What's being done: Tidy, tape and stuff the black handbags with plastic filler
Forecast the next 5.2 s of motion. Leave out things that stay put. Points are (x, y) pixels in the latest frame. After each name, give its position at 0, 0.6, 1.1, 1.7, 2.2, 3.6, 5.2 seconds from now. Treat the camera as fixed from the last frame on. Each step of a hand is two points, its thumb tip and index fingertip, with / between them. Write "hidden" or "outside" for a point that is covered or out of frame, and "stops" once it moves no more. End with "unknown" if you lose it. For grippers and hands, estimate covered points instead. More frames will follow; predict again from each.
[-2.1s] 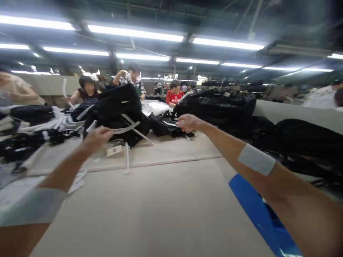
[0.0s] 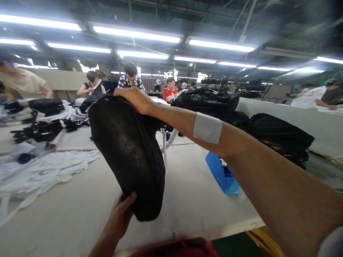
black handbag with gold zipper: (130, 156) (134, 190) (157, 183) (169, 179) (165, 166) (156, 179) (152, 172)
black handbag with white-wrapped strap: hidden (149, 121) (149, 121) (149, 121) (149, 121) hidden (181, 135)
left hand: (135, 193)/(136, 184) (111, 217)/(115, 214) (147, 219)/(152, 218) (151, 190)/(150, 190) (152, 162)/(143, 162) (141, 168)/(142, 172) (149, 184)/(145, 184)
right hand: (114, 105)/(112, 102) (166, 160)/(166, 164) (172, 155)/(169, 154) (178, 146)/(178, 149) (188, 151)/(189, 154) unknown

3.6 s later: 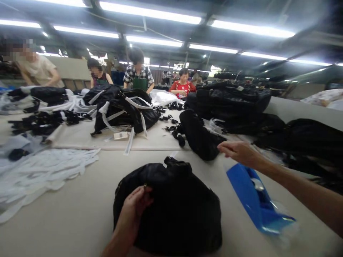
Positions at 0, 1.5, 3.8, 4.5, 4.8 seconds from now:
black handbag with gold zipper: (168, 207) (164, 201) (154, 201) (160, 211) (160, 211)
small white wrapping paper piece: hidden hidden (317, 240) (168, 250) (167, 252)
left hand: (148, 189)/(148, 192) (160, 224)/(153, 217) (159, 233)/(155, 228) (165, 241)/(162, 229) (165, 240)/(162, 231)

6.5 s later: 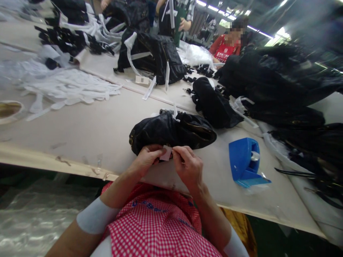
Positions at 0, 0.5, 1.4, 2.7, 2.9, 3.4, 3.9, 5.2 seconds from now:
small white wrapping paper piece: (166, 153) (166, 153) (167, 150) (168, 151) (168, 152) (170, 149) (173, 150) (167, 149)
right hand: (175, 151)/(171, 150) (173, 148)/(167, 148) (172, 147)/(174, 138) (173, 146)/(167, 145) (171, 146)/(166, 146) (165, 151)/(167, 150) (170, 153)/(171, 152) (168, 154)/(165, 151)

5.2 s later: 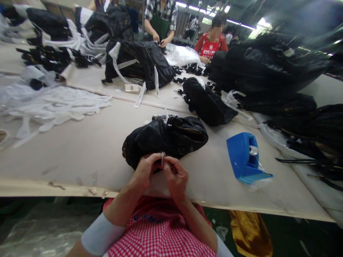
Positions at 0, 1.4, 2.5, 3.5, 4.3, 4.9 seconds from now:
black handbag with gold zipper: (163, 139) (163, 138) (162, 140) (156, 140) (155, 139) (162, 139)
left hand: (162, 155)/(163, 157) (160, 157)/(159, 159) (162, 157)/(160, 157) (163, 152)/(157, 152) (163, 150)/(158, 149) (159, 153)/(160, 152)
right hand: (164, 163)/(161, 161) (160, 152)/(160, 157) (159, 152)/(160, 153) (279, 155)/(274, 158) (269, 180)/(269, 183) (151, 159)/(156, 162)

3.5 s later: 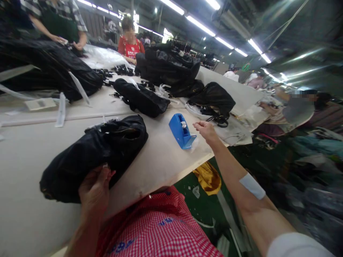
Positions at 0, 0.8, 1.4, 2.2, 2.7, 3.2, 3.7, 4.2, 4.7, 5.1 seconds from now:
black handbag with gold zipper: (95, 157) (93, 157) (102, 153) (98, 153) (99, 152) stops
left hand: (109, 166)/(104, 169) (109, 163)/(104, 165) (104, 169)/(105, 167) (100, 168)/(100, 165) (100, 167)/(103, 164) (105, 165)/(105, 166) (103, 165)/(94, 169) (102, 168)/(93, 168) (100, 171)/(99, 168) (100, 170)/(99, 169)
right hand: (194, 124)/(193, 127) (196, 142)/(197, 144) (87, 182)/(99, 181) (101, 162)/(108, 168) (105, 163)/(110, 166) (108, 162)/(108, 166) (106, 167)/(113, 164) (108, 160)/(111, 162) (100, 170)/(106, 170) (101, 165)/(107, 169)

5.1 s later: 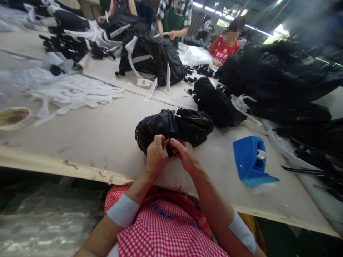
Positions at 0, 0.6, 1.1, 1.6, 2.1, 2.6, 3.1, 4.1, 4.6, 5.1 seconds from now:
black handbag with gold zipper: (173, 129) (173, 128) (174, 127) (176, 131) (176, 128) (173, 117) stops
small white wrapping paper piece: (167, 143) (168, 142) (166, 143) (164, 144) (169, 130) (156, 116) (158, 116) (181, 122) (178, 116) (168, 111)
left hand: (164, 143)/(165, 142) (172, 143)/(164, 143) (173, 144)/(165, 143) (164, 140)/(161, 144) (163, 128)/(171, 120) (160, 115)/(157, 107) (159, 116)/(158, 109) (163, 108)/(161, 110) (164, 119)/(163, 115) (166, 120)/(166, 119)
right hand: (170, 140)/(170, 145) (169, 142)/(167, 143) (170, 140)/(167, 144) (176, 137)/(167, 141) (189, 132)/(181, 128) (169, 110)/(165, 105) (162, 114)/(162, 117) (180, 111)/(178, 117) (176, 110)/(177, 113) (172, 107)/(175, 111)

